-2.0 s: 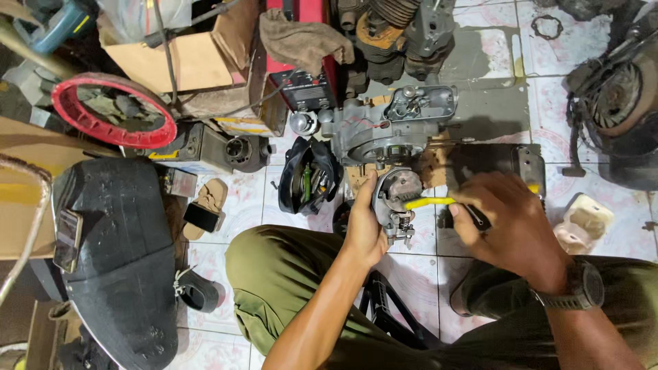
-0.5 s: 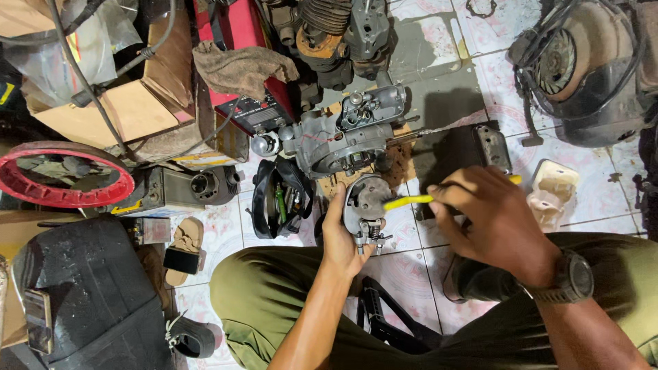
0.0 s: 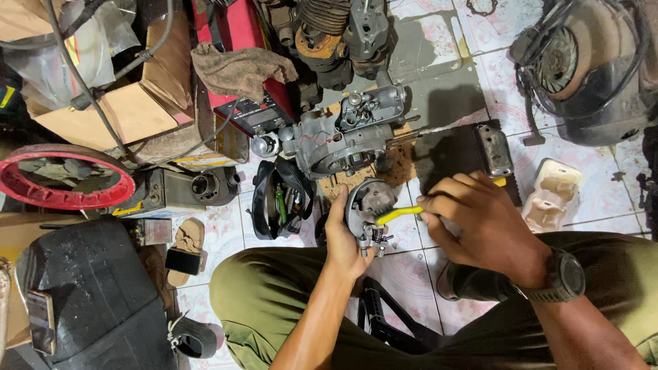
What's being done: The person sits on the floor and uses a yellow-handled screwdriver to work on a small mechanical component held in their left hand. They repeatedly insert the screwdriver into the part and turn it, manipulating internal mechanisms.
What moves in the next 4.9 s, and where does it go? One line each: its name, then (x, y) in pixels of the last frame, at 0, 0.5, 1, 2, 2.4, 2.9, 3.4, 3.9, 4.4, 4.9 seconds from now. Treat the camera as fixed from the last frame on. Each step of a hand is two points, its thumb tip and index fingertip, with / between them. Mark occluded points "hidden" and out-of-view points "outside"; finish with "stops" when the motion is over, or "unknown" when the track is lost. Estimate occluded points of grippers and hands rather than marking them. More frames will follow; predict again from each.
yellow-handled brush tool: (432, 203) (442, 197) (432, 207) (443, 196) (446, 195) (418, 199) (407, 216) stops
left hand: (343, 187)/(375, 209) (350, 190)/(382, 192) (352, 191)/(384, 194) (347, 191)/(380, 192) (346, 192)/(376, 192) (334, 189)/(372, 193) (334, 192)/(358, 187) stops
right hand: (427, 214)/(423, 211) (433, 208)/(438, 205) (421, 218)/(429, 220) (433, 206)/(439, 207) (434, 202)/(448, 211) (426, 213)/(425, 200) (408, 220)/(415, 230) (409, 219)/(417, 234) (410, 219)/(415, 229) (410, 221)/(412, 231)

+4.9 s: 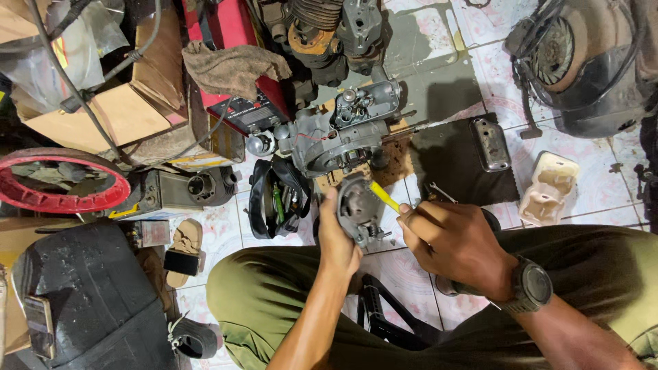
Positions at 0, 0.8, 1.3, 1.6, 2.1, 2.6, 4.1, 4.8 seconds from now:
left hand: (336, 189)/(356, 185) (342, 185)/(370, 177) (333, 188)/(358, 183) (342, 187)/(368, 183) (328, 188)/(354, 183) (341, 188)/(366, 186) (338, 192)/(359, 188) (325, 184)/(350, 187)
right hand: (407, 218)/(409, 228) (404, 217)/(407, 222) (406, 219)/(407, 223) (405, 218)/(406, 225) (402, 221)/(409, 230) (402, 218)/(407, 227) (399, 219)/(411, 233) (405, 218)/(404, 213)

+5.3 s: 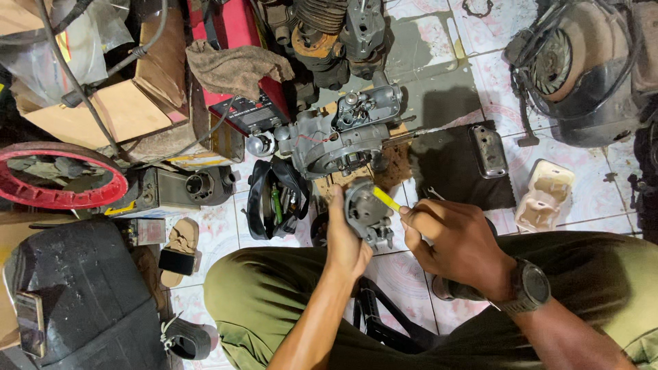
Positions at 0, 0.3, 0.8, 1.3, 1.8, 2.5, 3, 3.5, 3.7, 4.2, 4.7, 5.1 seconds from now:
yellow-handled brush tool: (408, 216) (410, 217) (414, 219) (418, 214) (428, 204) (426, 195) (426, 194) (448, 183) (445, 183) (427, 194) (430, 190) (431, 187)
left hand: (335, 185)/(375, 187) (346, 187)/(380, 192) (338, 191)/(369, 183) (336, 193)/(366, 182) (338, 188)/(361, 179) (343, 190)/(364, 178) (351, 190)/(372, 179) (338, 186)/(388, 193) (339, 184)/(388, 196) (350, 189)/(369, 179) (356, 193)/(373, 181) (363, 194)/(381, 185)
right hand: (407, 223)/(410, 227) (406, 221)/(408, 229) (412, 222)/(417, 231) (413, 217)/(418, 228) (417, 203)/(428, 219) (421, 203)/(424, 216) (422, 206)/(424, 215) (445, 189)/(440, 192) (440, 188)/(435, 185) (427, 202)/(423, 213) (435, 203)/(424, 210) (440, 200)/(422, 206)

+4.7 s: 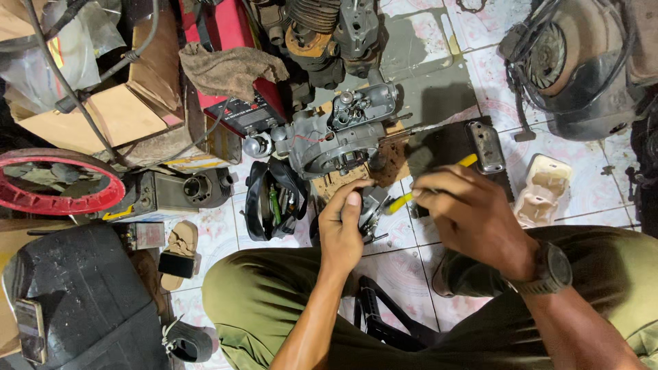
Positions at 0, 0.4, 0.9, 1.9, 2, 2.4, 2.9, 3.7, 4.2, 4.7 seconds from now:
left hand: (351, 192)/(369, 180) (359, 193)/(377, 184) (359, 193)/(377, 183) (360, 194)/(377, 186) (359, 194)/(375, 184) (365, 196)/(378, 185) (365, 194)/(378, 184) (363, 195)/(381, 184) (365, 195)/(382, 187) (358, 193)/(377, 187)

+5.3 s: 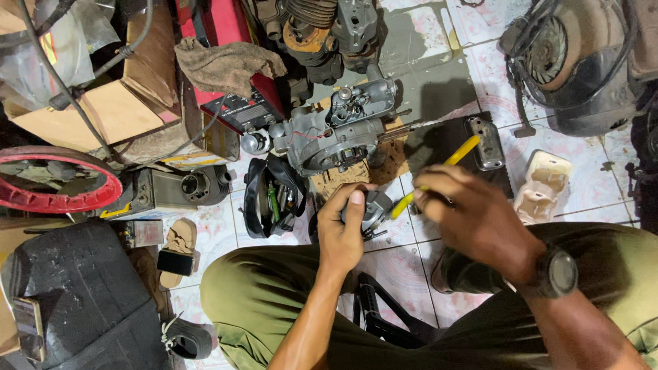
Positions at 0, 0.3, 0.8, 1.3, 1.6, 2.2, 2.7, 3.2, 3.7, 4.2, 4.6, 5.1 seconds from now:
yellow-handled brush tool: (429, 181) (428, 183) (430, 180) (422, 191) (436, 178) (429, 198) (436, 202) (431, 200) (427, 193) (430, 191) (428, 202) (445, 183)
left hand: (356, 192)/(374, 187) (352, 189)/(373, 184) (353, 192)/(373, 189) (353, 195)/(374, 190) (330, 192)/(360, 188) (334, 189)/(366, 193) (339, 189)/(374, 190) (342, 188)/(385, 195) (346, 183)/(391, 198) (351, 190)/(395, 210) (348, 187)/(393, 202) (352, 190)/(397, 208)
right hand: (435, 205)/(421, 205) (429, 205)/(421, 205) (436, 196)/(424, 198) (428, 208)/(413, 209) (445, 187)/(429, 190) (426, 200)/(416, 201) (426, 201)/(421, 209) (428, 202)/(416, 206) (428, 199)/(418, 205) (432, 196)/(425, 202) (425, 213)/(427, 216) (440, 193)/(434, 200)

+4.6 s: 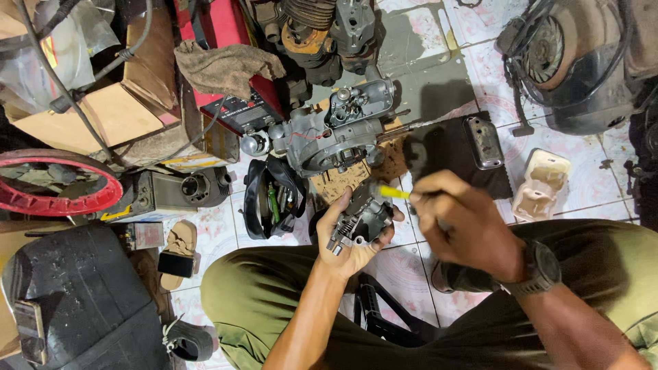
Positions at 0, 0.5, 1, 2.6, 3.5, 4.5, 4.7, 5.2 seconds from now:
round grey metal gear selector assembly: (364, 217) (367, 217) (372, 218) (385, 209) stops
yellow-handled brush tool: (426, 199) (442, 181) (446, 169) (439, 153) (451, 147) (463, 184) stops
left hand: (347, 186)/(391, 200) (351, 188)/(395, 206) (355, 192)/(399, 209) (370, 188)/(405, 197) (367, 188)/(400, 196) (368, 195)/(407, 197) stops
right hand: (423, 210)/(425, 214) (438, 191)/(432, 197) (435, 187)/(424, 198) (436, 160)/(437, 162) (450, 145)/(454, 149) (442, 192)/(448, 189) stops

